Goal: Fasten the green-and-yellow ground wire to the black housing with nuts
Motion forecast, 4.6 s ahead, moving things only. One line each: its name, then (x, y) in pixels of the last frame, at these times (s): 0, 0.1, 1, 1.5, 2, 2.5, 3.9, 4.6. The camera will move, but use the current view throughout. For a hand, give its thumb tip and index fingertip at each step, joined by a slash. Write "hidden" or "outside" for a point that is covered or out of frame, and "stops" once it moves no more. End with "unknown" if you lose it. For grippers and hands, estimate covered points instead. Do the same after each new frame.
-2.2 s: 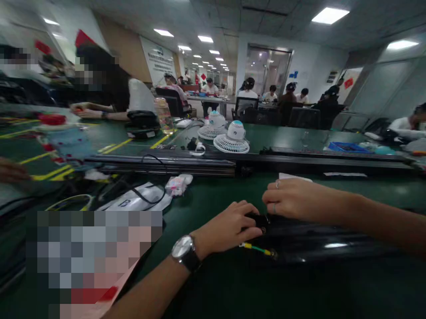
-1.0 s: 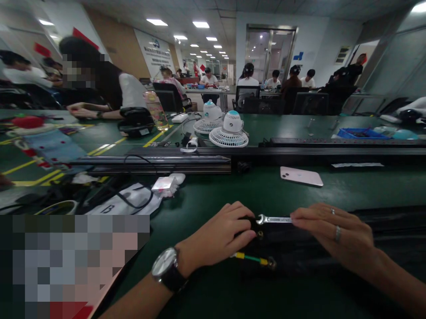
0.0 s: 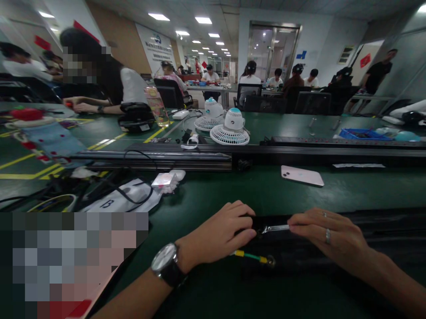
silver open-end wrench: (282, 228) (282, 230) (284, 226) (282, 231) (282, 230) (286, 221) (279, 218) (280, 225)
right hand: (304, 233)/(291, 234) (303, 233)/(290, 236) (307, 232)/(295, 233) (307, 235)/(294, 237) (306, 236)/(292, 238) (311, 231)/(298, 234) (262, 219)/(266, 233) (264, 228)/(264, 237)

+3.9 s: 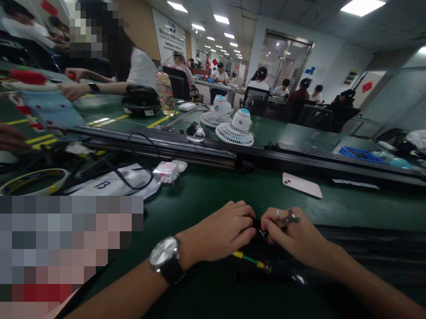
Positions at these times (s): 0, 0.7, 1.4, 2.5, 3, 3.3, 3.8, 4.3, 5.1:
silver open-end wrench: (282, 222) (283, 229) (293, 216) (288, 216) (288, 217) (289, 218) (291, 215) (292, 212) (295, 211)
left hand: (257, 232)/(256, 238) (258, 232)/(257, 238) (258, 238)/(257, 240) (267, 247)/(269, 239) (270, 261)/(260, 247) (268, 262)/(260, 247) (268, 257)/(262, 241) (271, 274)/(273, 239) (263, 246)/(271, 247)
right hand: (265, 221)/(268, 236) (266, 231)/(265, 239) (275, 214)/(276, 227) (281, 205)/(280, 219) (281, 206)/(281, 220) (282, 206)/(282, 220) (283, 206)/(284, 218) (285, 203)/(287, 218) (291, 198)/(289, 210)

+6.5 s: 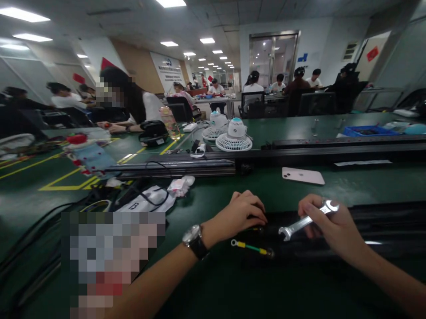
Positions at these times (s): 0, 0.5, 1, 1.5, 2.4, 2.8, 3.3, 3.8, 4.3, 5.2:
silver open-end wrench: (307, 221) (302, 225) (303, 227) (302, 228) (306, 243) (305, 243) (304, 241) (297, 248) stops
right hand: (299, 204)/(299, 218) (297, 210)/(298, 225) (296, 213)/(296, 227) (295, 214)/(296, 228) (294, 238)/(297, 247) (293, 236)/(295, 244) (293, 237)/(293, 244) (288, 241)/(289, 252) (283, 242)/(290, 254) (282, 254)/(286, 264)

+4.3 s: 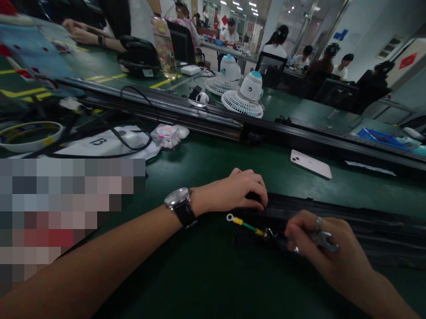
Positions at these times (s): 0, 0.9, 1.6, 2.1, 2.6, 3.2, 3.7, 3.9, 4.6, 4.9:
silver open-end wrench: (303, 238) (302, 239) (299, 231) (299, 238) (299, 235) (298, 233) (299, 233) (299, 233) (294, 218) (300, 215)
left hand: (263, 211)/(265, 210) (261, 212)/(265, 213) (258, 210)/(261, 212) (260, 211)/(262, 211) (261, 210)/(265, 208) (261, 209)/(263, 208) (259, 205)/(264, 209) (258, 205)/(263, 209) (256, 191)/(260, 196) (256, 192)/(260, 195)
right hand: (288, 230)/(292, 244) (286, 242)/(285, 253) (286, 231)/(287, 244) (285, 239)/(283, 245) (288, 239)/(283, 242) (284, 235)/(285, 242) (285, 235)/(282, 236) (284, 233)/(284, 237) (283, 230)/(281, 226) (292, 232)/(283, 227)

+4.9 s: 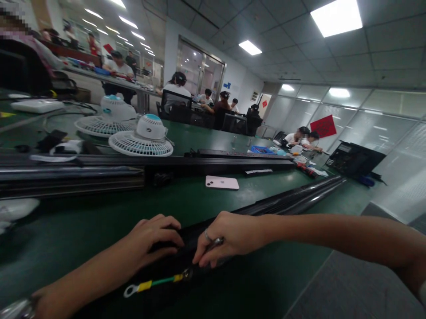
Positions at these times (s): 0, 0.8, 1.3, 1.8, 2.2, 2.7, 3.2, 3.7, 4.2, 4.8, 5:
silver open-end wrench: (210, 248) (209, 246) (208, 254) (204, 257) (207, 252) (205, 256) (206, 255) (193, 259) (196, 261) (195, 258) (198, 270)
left hand: (176, 247)/(182, 247) (181, 263)/(185, 260) (181, 264)/(184, 262) stops
right hand: (204, 270)/(199, 270) (191, 271)/(194, 274) (191, 278)/(194, 282) (194, 276)/(193, 285) (196, 272)/(195, 275) (193, 276)/(193, 278) (192, 276)/(195, 278) (181, 299)/(187, 293) (184, 294)/(188, 291) (178, 292)/(189, 291) (192, 297)/(190, 302)

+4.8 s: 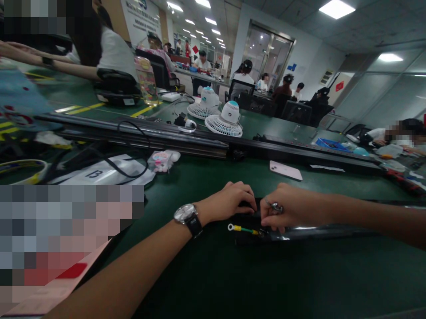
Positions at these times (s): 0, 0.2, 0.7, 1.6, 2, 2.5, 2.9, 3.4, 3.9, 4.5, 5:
silver open-end wrench: (274, 211) (276, 220) (283, 214) (273, 211) (274, 211) (272, 211) (273, 212) (273, 211) (275, 221) (276, 211) (274, 216)
right hand: (263, 227)/(268, 231) (272, 235)/(270, 238) (277, 231)/(274, 234) (265, 224)/(267, 228) (264, 225)/(267, 228) (260, 222)/(266, 229) (261, 224)/(265, 230) (261, 221)/(267, 229) (272, 234)/(266, 240) (264, 224)/(269, 232) (268, 232)/(265, 235)

